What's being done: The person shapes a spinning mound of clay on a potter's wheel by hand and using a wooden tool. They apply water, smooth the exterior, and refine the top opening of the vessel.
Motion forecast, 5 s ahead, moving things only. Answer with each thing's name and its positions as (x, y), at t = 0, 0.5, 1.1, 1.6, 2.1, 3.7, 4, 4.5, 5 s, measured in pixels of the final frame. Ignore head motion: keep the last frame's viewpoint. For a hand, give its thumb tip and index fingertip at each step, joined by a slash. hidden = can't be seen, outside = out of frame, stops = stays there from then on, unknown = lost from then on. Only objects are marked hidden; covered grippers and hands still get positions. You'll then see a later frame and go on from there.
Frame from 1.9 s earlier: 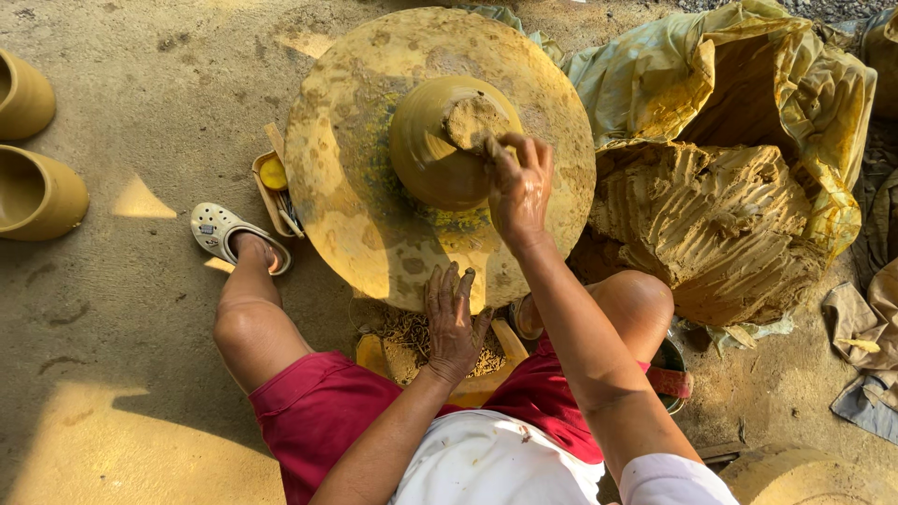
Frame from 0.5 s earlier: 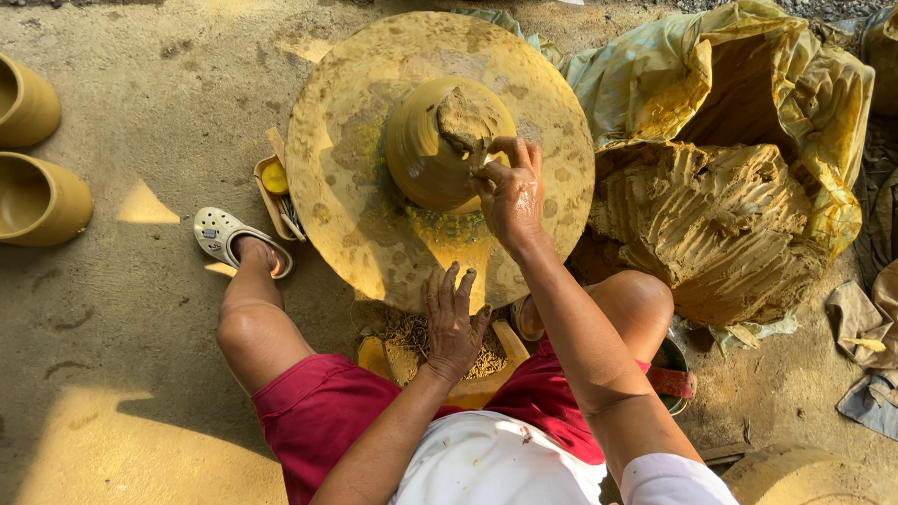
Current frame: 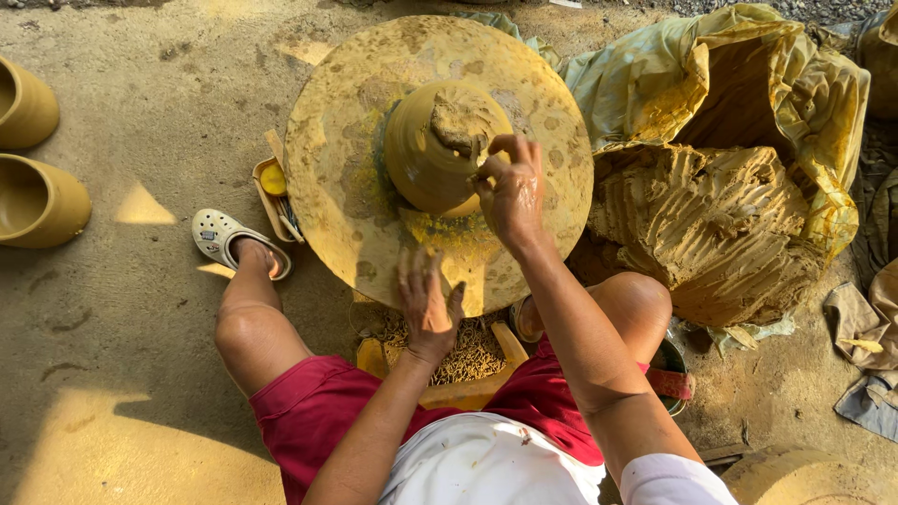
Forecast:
left hand: (463, 280)/(434, 248) (448, 280)/(423, 238) (448, 288)/(421, 250) (443, 287)/(422, 249) (441, 283)/(424, 249) (313, 202)/(276, 195) (328, 227)/(283, 220) (354, 259)/(311, 266) (305, 216)/(276, 210)
right hand: (479, 178)/(482, 169) (484, 171)/(485, 158) (474, 187)/(472, 166) (480, 183)/(474, 179) (480, 181)/(479, 172) (575, 180)/(601, 145) (509, 153)/(520, 119) (452, 197)/(455, 160) (488, 153)/(492, 120)

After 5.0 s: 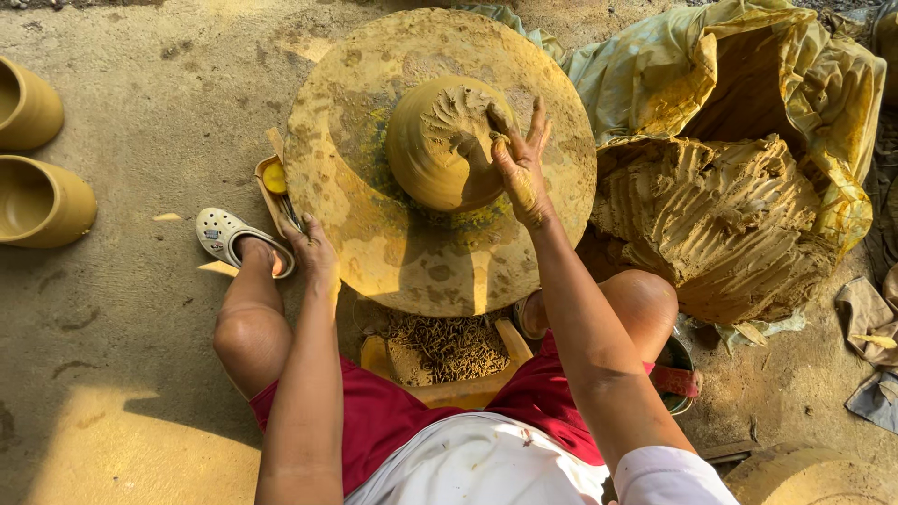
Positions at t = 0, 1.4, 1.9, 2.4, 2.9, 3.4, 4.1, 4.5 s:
small lump of clay: hidden (367, 294) (357, 284) (352, 287) (356, 285) (355, 284) (354, 287) (328, 294)
left hand: (305, 212)/(276, 207) (387, 277)/(363, 277) (370, 281)/(361, 282) (363, 285)/(345, 285) (368, 285)/(342, 287) (369, 281)/(344, 287) (367, 286)/(349, 285) (342, 289)/(322, 285)
right hand: (491, 146)/(495, 112) (456, 184)/(474, 135) (469, 163)/(481, 127) (428, 204)/(436, 161) (453, 178)/(473, 126) (436, 195)/(450, 146) (444, 202)/(456, 157) (560, 182)/(620, 136)

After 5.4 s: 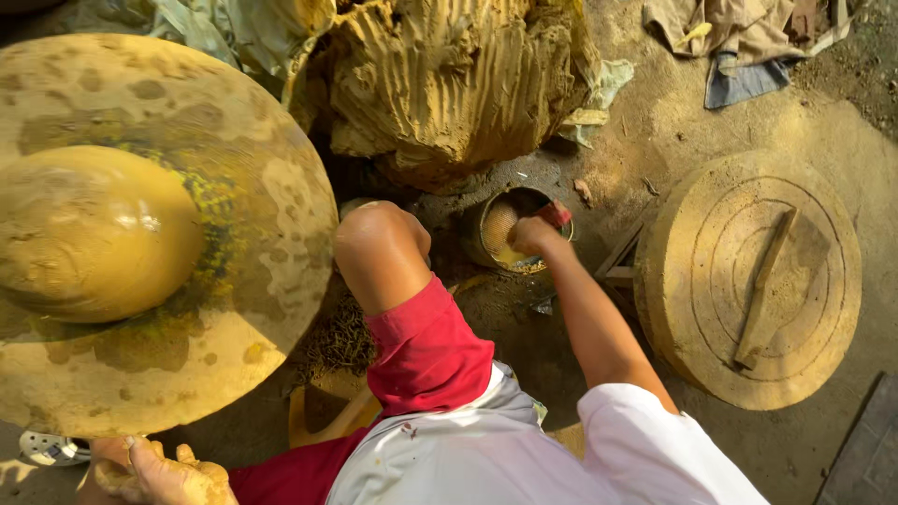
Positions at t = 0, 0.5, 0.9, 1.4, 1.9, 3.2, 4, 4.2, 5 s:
round potter's wheel: (126, 236) (126, 236) (126, 236) (126, 236) (119, 217) (166, 212) (100, 226) (71, 235) (116, 223)
domed clay vessel: (87, 233) (87, 233) (87, 233) (87, 233) (87, 233) (61, 217) (59, 216) (63, 217) (48, 216)
flat wooden shaping tool: hidden (503, 199) (512, 196) (530, 155) (572, 60) (150, 132) (145, 137) (146, 137) (125, 144)
small lump of clay: (119, 477) (113, 487) (158, 448) (143, 445) hidden hidden hidden hidden hidden
left hand: (135, 446)/(110, 451) (135, 450)/(96, 467) (173, 410)/(128, 432) (161, 404)/(106, 432) (85, 367)/(110, 353) (365, 327)/(369, 320) (298, 347)/(291, 319) (5, 331)/(5, 327) (104, 366)/(138, 362)
right hand: (517, 242)/(505, 238) (494, 207)/(494, 198) (481, 197)/(484, 189) (512, 229)/(523, 205) (542, 101)/(548, 88) (166, 141)/(127, 124) (162, 145)/(118, 124) (162, 146)/(121, 128) (159, 148)/(109, 130)

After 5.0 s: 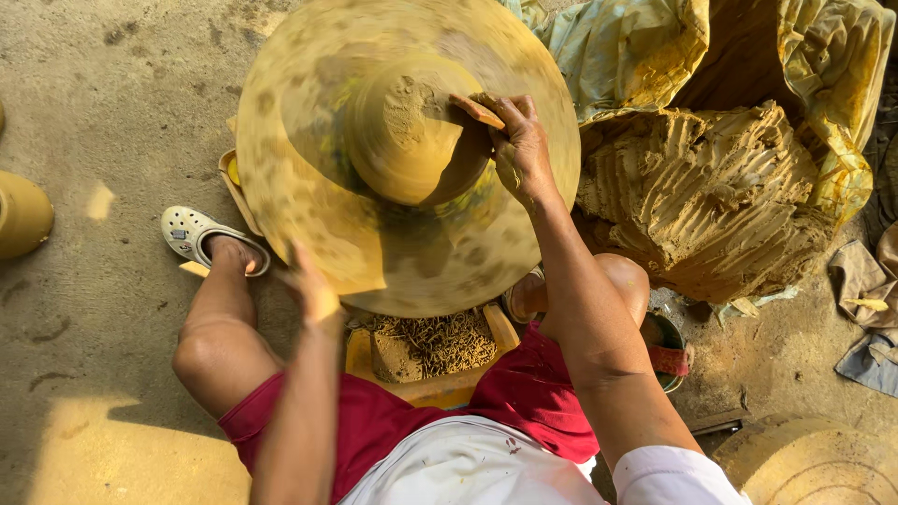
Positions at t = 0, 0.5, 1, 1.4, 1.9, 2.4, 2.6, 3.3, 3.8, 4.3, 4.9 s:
round potter's wheel: (407, 149) (409, 149) (414, 149) (418, 150) (413, 152) (417, 150) stops
domed clay vessel: (418, 129) (415, 134) (417, 132) (414, 134) (411, 135) (411, 132) (405, 141) (408, 146) (406, 154) (413, 148) (412, 147)
flat wooden shaping tool: (477, 111) (462, 107) (459, 99) (452, 97) (448, 99) (450, 97) (442, 102) (432, 106) (430, 117) (461, 73) (449, 141)
left hand: (290, 232)/(298, 242) (480, 349)/(470, 329) (472, 349)/(463, 332) (472, 347)/(463, 330) (484, 359)/(484, 346) (323, 259)/(317, 249) (490, 335)/(485, 319) (498, 349)/(497, 337) (498, 347)/(493, 332) stops
right hand: (492, 129)/(479, 96) (489, 129)/(466, 92) (483, 116)/(465, 88) (474, 112)/(458, 90) (471, 114)/(459, 92) (473, 115)/(459, 90) (465, 121)/(450, 94) (457, 125)/(447, 102) (459, 140)/(444, 117) (489, 66)/(464, 55) (464, 147)/(441, 118)

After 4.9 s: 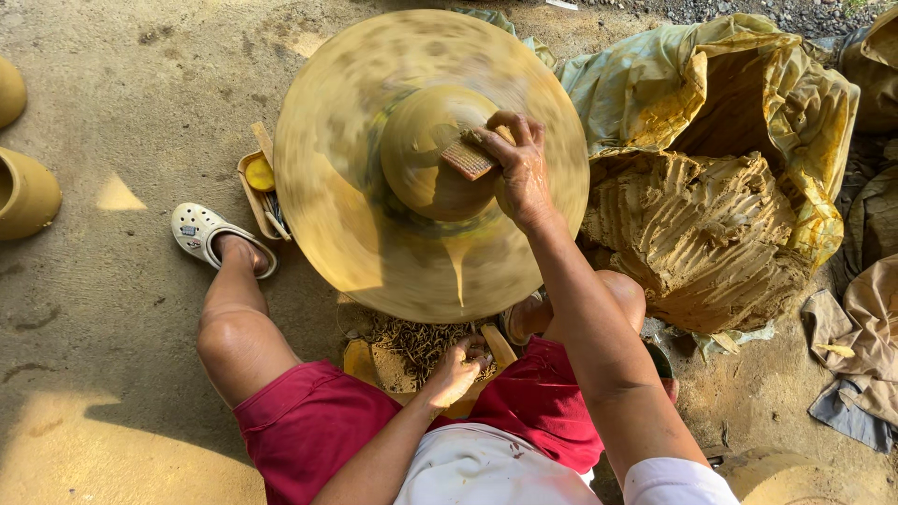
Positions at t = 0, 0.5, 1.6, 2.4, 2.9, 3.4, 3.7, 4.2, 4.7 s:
flat wooden shaping tool: (474, 154) (503, 146) (487, 140) (481, 139) (477, 135) (471, 138) (471, 135) (462, 149) (464, 158)
left hand: (489, 359)/(483, 346) (490, 360)/(485, 345) (487, 358)/(483, 343) (399, 232)/(399, 220) (499, 365)/(497, 349) (488, 372)/(486, 356) stops
right hand: (486, 161)/(470, 133) (520, 156)/(511, 124) (505, 159)/(496, 124) (504, 157)/(494, 122) (503, 157)/(489, 118) (505, 166)/(482, 123) (504, 166)/(482, 117) (494, 178)/(471, 132) (492, 185)/(474, 144)

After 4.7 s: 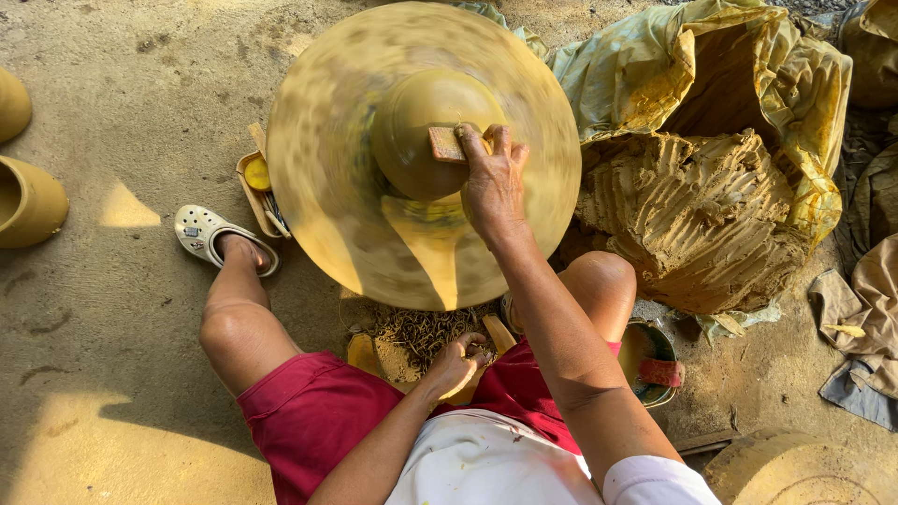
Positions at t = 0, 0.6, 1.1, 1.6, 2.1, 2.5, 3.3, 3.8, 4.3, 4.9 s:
flat wooden shaping tool: (449, 143) (507, 126) (495, 135) (487, 140) (485, 133) (479, 130) (476, 126) (471, 123) (468, 117) (460, 112)
right hand: (478, 169)/(458, 128) (506, 142)/(505, 113) (508, 152)/(503, 121) (505, 156)/(497, 124) (505, 162)/(499, 120) (500, 159)/(494, 117) (499, 156)/(492, 115) (497, 154)/(483, 110) (494, 153)/(483, 106) (488, 143)/(473, 102)

